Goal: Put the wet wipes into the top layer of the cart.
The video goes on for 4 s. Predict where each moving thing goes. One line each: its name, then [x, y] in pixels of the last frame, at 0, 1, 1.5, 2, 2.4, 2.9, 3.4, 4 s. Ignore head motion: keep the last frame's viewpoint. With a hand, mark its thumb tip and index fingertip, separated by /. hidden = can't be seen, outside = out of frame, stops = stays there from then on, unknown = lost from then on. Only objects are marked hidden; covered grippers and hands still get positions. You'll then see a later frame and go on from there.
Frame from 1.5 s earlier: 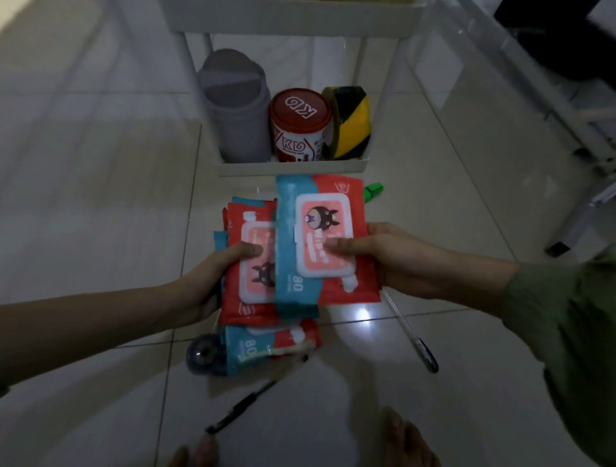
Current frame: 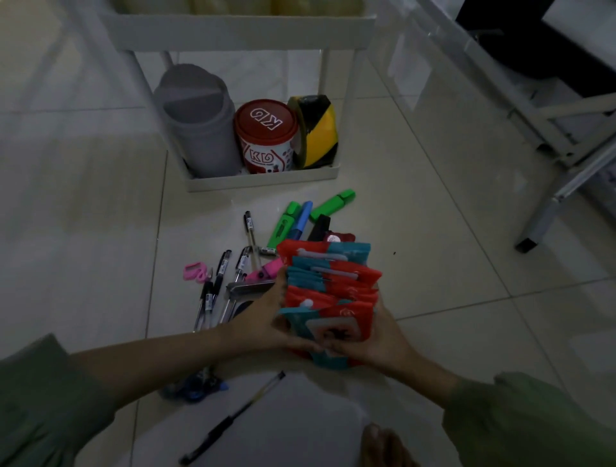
stack of red and teal wet wipe packs: [329, 299] [334, 290] outside hidden hidden outside outside outside
left hand: [326, 345]/[313, 273] [310, 333]/[324, 285] outside unknown

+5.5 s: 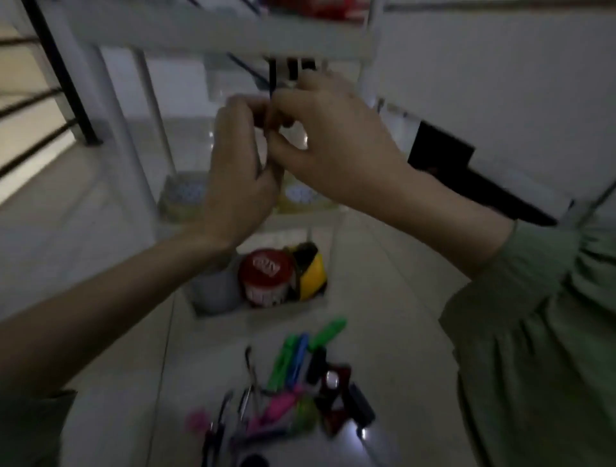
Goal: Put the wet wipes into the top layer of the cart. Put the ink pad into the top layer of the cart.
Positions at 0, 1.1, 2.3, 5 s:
red-handled black ink stamp: [332, 379] [332, 379] [272, 386] hidden
left hand: [282, 137]/[283, 115] outside/[257, 437] [295, 379]/[299, 394] unknown
right hand: [261, 121]/[262, 119] outside [351, 420]/[336, 369] unknown

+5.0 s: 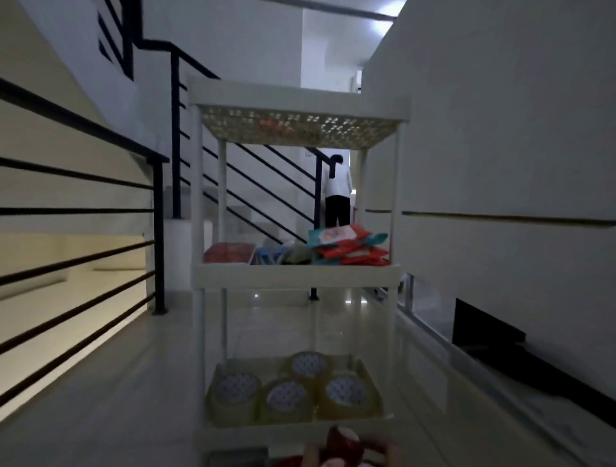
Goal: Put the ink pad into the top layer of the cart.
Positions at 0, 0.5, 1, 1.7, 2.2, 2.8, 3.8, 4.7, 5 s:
red-handled black ink stamp: hidden hidden [217, 41] [224, 87] [228, 94] [234, 107] [228, 73] [224, 94] [221, 93]
red-handled black ink stamp: hidden hidden [233, 41] [241, 78] [236, 80] [240, 81] [232, 111] [231, 113] [225, 95]
red-handled black ink stamp: hidden hidden [262, 69] hidden hidden hidden hidden hidden [253, 85]

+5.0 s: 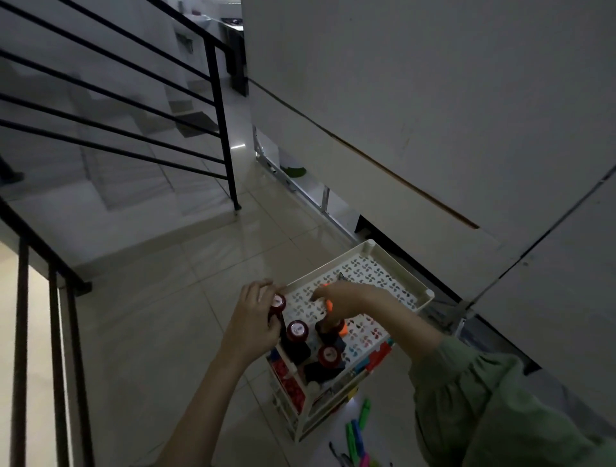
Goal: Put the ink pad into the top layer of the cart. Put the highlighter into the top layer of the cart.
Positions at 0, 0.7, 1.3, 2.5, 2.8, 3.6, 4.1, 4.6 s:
red-handled black ink stamp: [327, 363] [327, 363] [337, 327] [306, 327] [306, 327] hidden hidden hidden
red-handled black ink stamp: [330, 329] [296, 297] [295, 299] [295, 299] [295, 299] hidden hidden hidden
bunch of green, blue and pink highlighters: [357, 437] [357, 437] [357, 437] [357, 437] [357, 437] [357, 437] [361, 443] outside
left hand: [273, 315]/[280, 288] [303, 336]/[302, 312] [300, 342]/[302, 316] [354, 423]/[319, 411] outside outside [353, 466]/[354, 465] outside
right hand: [321, 326]/[309, 294] [302, 305]/[303, 288] [320, 320]/[337, 315] [395, 374]/[387, 378] outside [363, 439]/[366, 436] [351, 438]/[353, 427] [353, 450]/[350, 452]

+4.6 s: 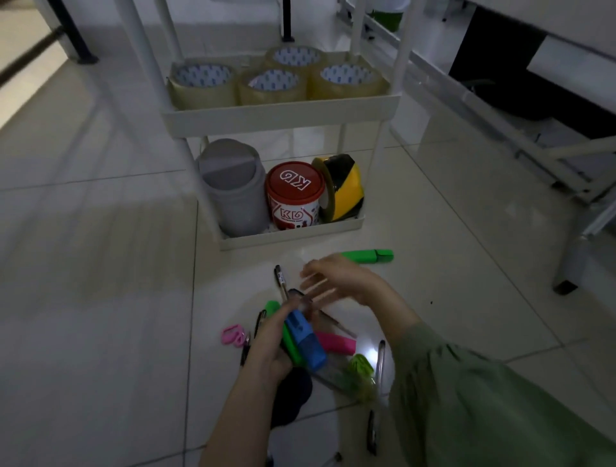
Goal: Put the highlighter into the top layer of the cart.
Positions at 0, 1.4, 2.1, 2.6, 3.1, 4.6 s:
bunch of green, blue and pink highlighters: [299, 337] [239, 354] [250, 372] [160, 391] [174, 406] [243, 355]
left hand: [302, 302]/[310, 306] [226, 310]/[244, 333] [249, 328]/[269, 333] [150, 351]/[159, 360] [179, 359]/[186, 364] [249, 313]/[242, 316]
right hand: [305, 265]/[301, 275] [323, 346]/[328, 343] [238, 359]/[244, 356] [231, 336]/[241, 308] [294, 335]/[311, 298] [262, 314]/[258, 342]

